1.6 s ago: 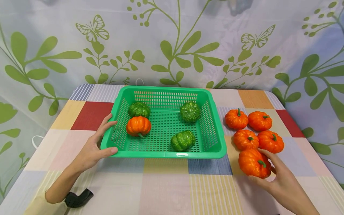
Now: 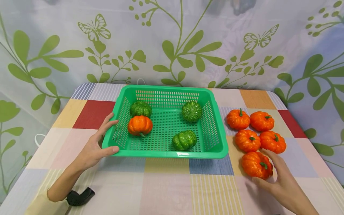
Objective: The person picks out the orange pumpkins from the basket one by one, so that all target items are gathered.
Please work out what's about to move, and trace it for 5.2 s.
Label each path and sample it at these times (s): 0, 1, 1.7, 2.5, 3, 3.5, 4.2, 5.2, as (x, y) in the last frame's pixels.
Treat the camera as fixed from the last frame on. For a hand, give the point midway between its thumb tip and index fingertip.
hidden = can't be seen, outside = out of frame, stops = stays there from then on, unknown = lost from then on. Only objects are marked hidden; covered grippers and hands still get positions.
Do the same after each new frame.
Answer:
orange pumpkin: (140, 125) (140, 125) (140, 125) (140, 125) (140, 125) (138, 125) (135, 131) (133, 137)
right hand: (259, 164) (231, 156) (171, 138) (139, 129) (140, 125) (141, 128) (136, 129) (132, 136)

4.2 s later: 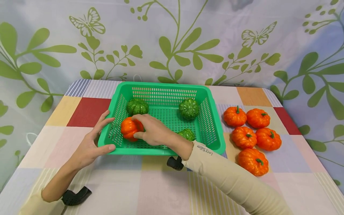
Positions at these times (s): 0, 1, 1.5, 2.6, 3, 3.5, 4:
orange pumpkin: (132, 128) (130, 135) (132, 130) (144, 127) (155, 131) (165, 138) (188, 139)
right hand: (133, 127) (128, 133) (130, 129) (144, 124) (158, 124) (167, 137) (194, 139)

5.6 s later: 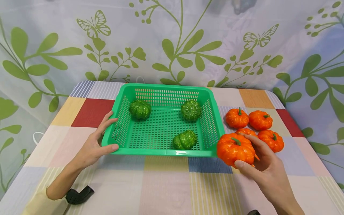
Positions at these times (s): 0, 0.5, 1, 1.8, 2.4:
orange pumpkin: (236, 150) (254, 153) (278, 155) (287, 164) (282, 166)
right hand: (243, 148) (262, 153) (286, 156) (297, 163) (292, 166)

